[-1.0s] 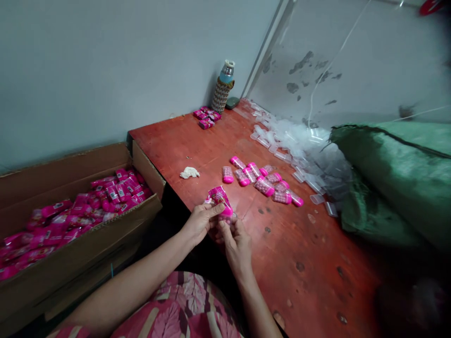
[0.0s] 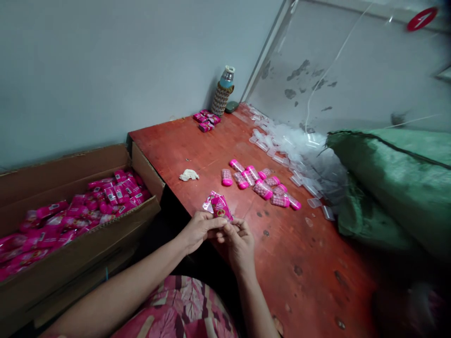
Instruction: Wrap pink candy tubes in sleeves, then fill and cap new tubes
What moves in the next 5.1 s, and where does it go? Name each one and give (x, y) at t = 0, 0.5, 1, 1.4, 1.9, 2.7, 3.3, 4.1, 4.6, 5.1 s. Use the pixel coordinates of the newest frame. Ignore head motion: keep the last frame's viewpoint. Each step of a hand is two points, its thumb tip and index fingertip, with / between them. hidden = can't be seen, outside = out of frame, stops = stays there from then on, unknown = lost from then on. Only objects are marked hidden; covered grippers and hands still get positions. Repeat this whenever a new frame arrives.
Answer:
pink printed sleeve: hidden (215, 202) (215, 202) (215, 202) (214, 202) (208, 200) (193, 190) (206, 190) (212, 191) (208, 193)
pink-capped candy tube: (226, 177) (226, 177) (226, 177) (226, 177) (226, 177) (226, 177) (222, 187) (213, 208) stops
left hand: (228, 220)/(228, 227) (200, 201)/(199, 188) (212, 204)/(217, 200) (213, 204)/(217, 200) (210, 202)/(214, 202) (210, 200)/(207, 206) (193, 187)/(192, 189) (206, 192)/(207, 194) (216, 201)/(214, 210) (213, 203)/(214, 209)
right hand: (225, 225)/(229, 223) (232, 219)/(230, 221) (227, 211)/(226, 215) (227, 207)/(225, 210) (226, 207)/(225, 207) (227, 185)/(222, 180) unknown

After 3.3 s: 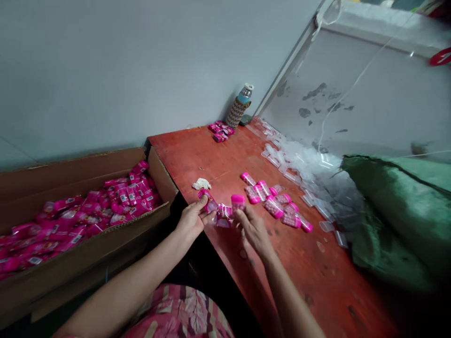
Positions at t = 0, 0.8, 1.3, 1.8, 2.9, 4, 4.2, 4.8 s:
pink printed sleeve: (207, 200) (222, 203) (228, 204) (224, 206) hidden hidden hidden hidden
pink-capped candy tube: (234, 201) (226, 221) (227, 226) (227, 222) hidden hidden hidden hidden
pink printed sleeve: hidden hidden hidden hidden (231, 213) (215, 205) stops
pink-capped candy tube: (252, 194) (252, 194) (252, 194) (252, 194) (252, 194) (248, 201) (244, 216) (235, 225)
left hand: (207, 197)/(206, 199) (222, 204)/(221, 207) (231, 216)/(228, 224) (228, 217)/(228, 223) (228, 222)/(234, 216) (216, 204)/(213, 208) stops

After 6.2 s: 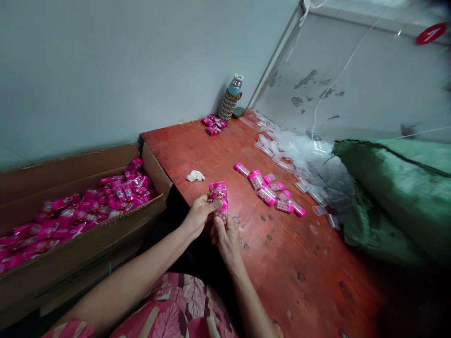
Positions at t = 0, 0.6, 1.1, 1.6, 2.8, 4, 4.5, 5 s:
pink printed sleeve: (218, 194) (219, 195) (218, 196) (223, 197) (204, 196) hidden hidden hidden
pink-capped candy tube: (221, 211) (222, 212) (223, 212) (224, 210) (206, 203) hidden hidden hidden
pink printed sleeve: hidden hidden hidden hidden hidden (224, 205) (225, 206) (217, 199)
pink-capped candy tube: (266, 195) (266, 195) (266, 195) (266, 195) (266, 195) (266, 195) (266, 195) (255, 207)
left hand: (224, 202)/(221, 198) (225, 204)/(224, 208) (221, 202)/(221, 210) (225, 206)/(222, 214) (203, 201)/(206, 208) (220, 209)/(225, 202) (230, 208)/(229, 211) (219, 198)/(217, 202)
right hand: (218, 216)/(216, 222) (218, 218)/(219, 224) (222, 219)/(220, 226) (223, 219)/(219, 226) (220, 218)/(214, 219) (232, 210)/(231, 206) (239, 200)/(238, 196) (264, 207)/(256, 198)

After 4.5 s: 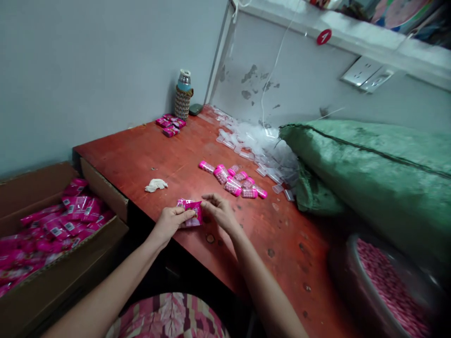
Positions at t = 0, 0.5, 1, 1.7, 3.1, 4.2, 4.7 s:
pink printed sleeve: (190, 210) (180, 206) (169, 204) (172, 204) (180, 204) hidden hidden
pink-capped candy tube: (233, 188) (223, 202) (221, 201) (189, 219) (184, 220) hidden hidden
left hand: (196, 211)/(196, 215) (182, 204)/(181, 209) (168, 202)/(168, 204) (171, 201)/(171, 202) (186, 213)/(188, 219) (186, 216)/(191, 208) (190, 214)/(192, 216)
right hand: (204, 201)/(204, 197) (230, 200)/(222, 193) (219, 204)/(221, 208) (190, 225)/(189, 225) (188, 226)/(191, 219) (195, 212)/(198, 205) (210, 201)/(211, 198)

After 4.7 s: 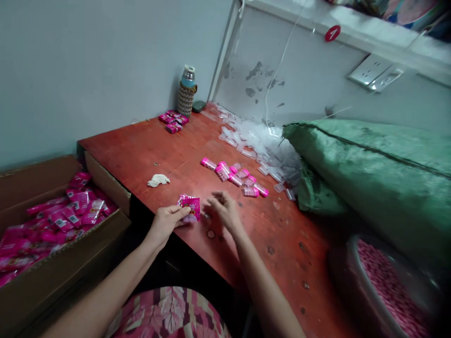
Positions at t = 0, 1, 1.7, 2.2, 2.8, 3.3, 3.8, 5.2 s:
pink printed sleeve: (189, 207) (179, 202) (178, 201) (181, 202) (189, 198) (189, 201) (187, 203) hidden
pink-capped candy tube: (250, 192) (232, 204) (215, 217) (194, 216) (196, 213) (197, 214) (193, 215) hidden
left hand: (191, 209)/(192, 212) (179, 202)/(176, 204) (177, 199)/(176, 200) (182, 201)/(182, 201) (192, 206)/(195, 212) (194, 209)/(194, 215) (193, 210)/(194, 218) (170, 195)/(167, 181)
right hand: (211, 198)/(212, 194) (231, 208)/(235, 208) (210, 221)/(213, 210) (194, 219)/(197, 211) (194, 219)/(204, 207) (193, 221)/(203, 209) (193, 221)/(201, 208) (198, 221)/(197, 220)

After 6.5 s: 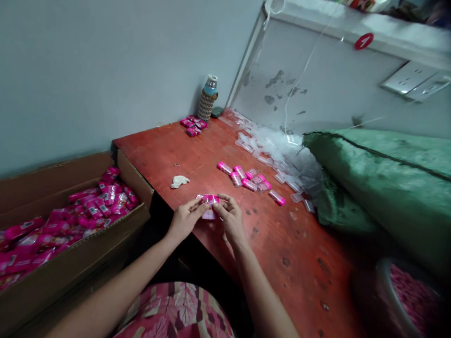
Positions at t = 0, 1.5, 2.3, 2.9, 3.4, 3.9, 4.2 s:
pink printed sleeve: (209, 200) (199, 197) (205, 198) (140, 189) hidden hidden hidden
pink-capped candy tube: (236, 178) (205, 211) (208, 211) hidden hidden hidden hidden
pink printed sleeve: hidden hidden hidden (200, 205) (203, 205) (209, 198) (204, 204)
left hand: (208, 208)/(209, 201) (200, 196)/(198, 201) (209, 204)/(208, 214) (153, 195)/(168, 189) (203, 211)/(203, 204) (208, 206)/(209, 204) (209, 210)/(207, 213)
right hand: (215, 203)/(219, 197) (205, 216)/(204, 217) (208, 216)/(207, 215) (212, 215)/(212, 216) (216, 214)/(215, 220) (214, 202)/(218, 197) (228, 193)/(227, 193)

